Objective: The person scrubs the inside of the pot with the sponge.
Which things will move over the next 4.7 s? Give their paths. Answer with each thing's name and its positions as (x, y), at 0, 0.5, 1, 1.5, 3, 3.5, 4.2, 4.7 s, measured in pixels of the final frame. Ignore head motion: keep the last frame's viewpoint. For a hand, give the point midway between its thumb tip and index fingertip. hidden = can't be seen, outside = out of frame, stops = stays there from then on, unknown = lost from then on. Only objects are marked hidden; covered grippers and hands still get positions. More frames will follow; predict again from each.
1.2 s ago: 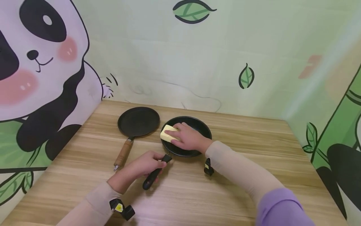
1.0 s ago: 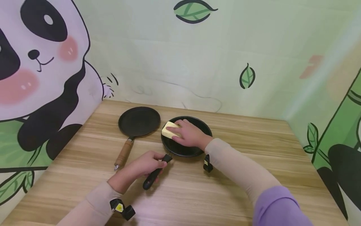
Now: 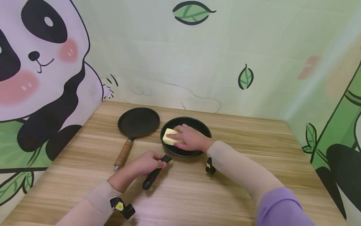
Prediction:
yellow sponge: (173, 137) (172, 132) (184, 126) (190, 127) (185, 143) (176, 143) (175, 132) (177, 145)
right hand: (169, 138) (169, 132) (180, 126) (186, 127) (182, 143) (173, 143) (172, 132) (174, 145)

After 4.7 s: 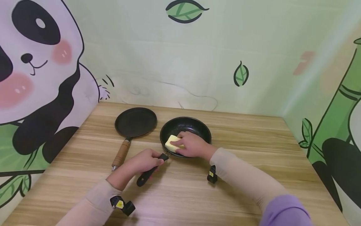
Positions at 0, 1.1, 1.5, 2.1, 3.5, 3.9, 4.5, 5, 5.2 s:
yellow sponge: (174, 144) (174, 136) (183, 131) (190, 135) (179, 132) (190, 134) (177, 147) (176, 134) (184, 131)
right hand: (172, 144) (171, 137) (180, 132) (187, 136) (176, 134) (186, 135) (175, 147) (174, 135) (180, 133)

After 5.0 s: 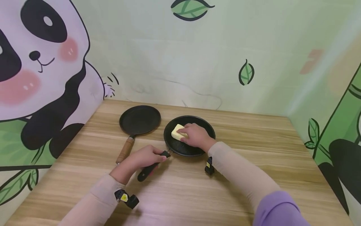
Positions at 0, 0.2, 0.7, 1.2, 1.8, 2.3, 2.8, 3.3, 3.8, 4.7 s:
black frying pan with black handle: (188, 137) (188, 137) (189, 137) (189, 136) (187, 135) (190, 128) (193, 126) stops
yellow sponge: (180, 132) (188, 130) (179, 140) (190, 132) (191, 130) (226, 117) (232, 129) stops
left hand: (165, 155) (165, 155) (166, 155) (166, 155) (169, 152) (182, 150) (188, 148) stops
right hand: (178, 134) (184, 131) (178, 140) (187, 134) (186, 130) (219, 115) (224, 123) (223, 125) stops

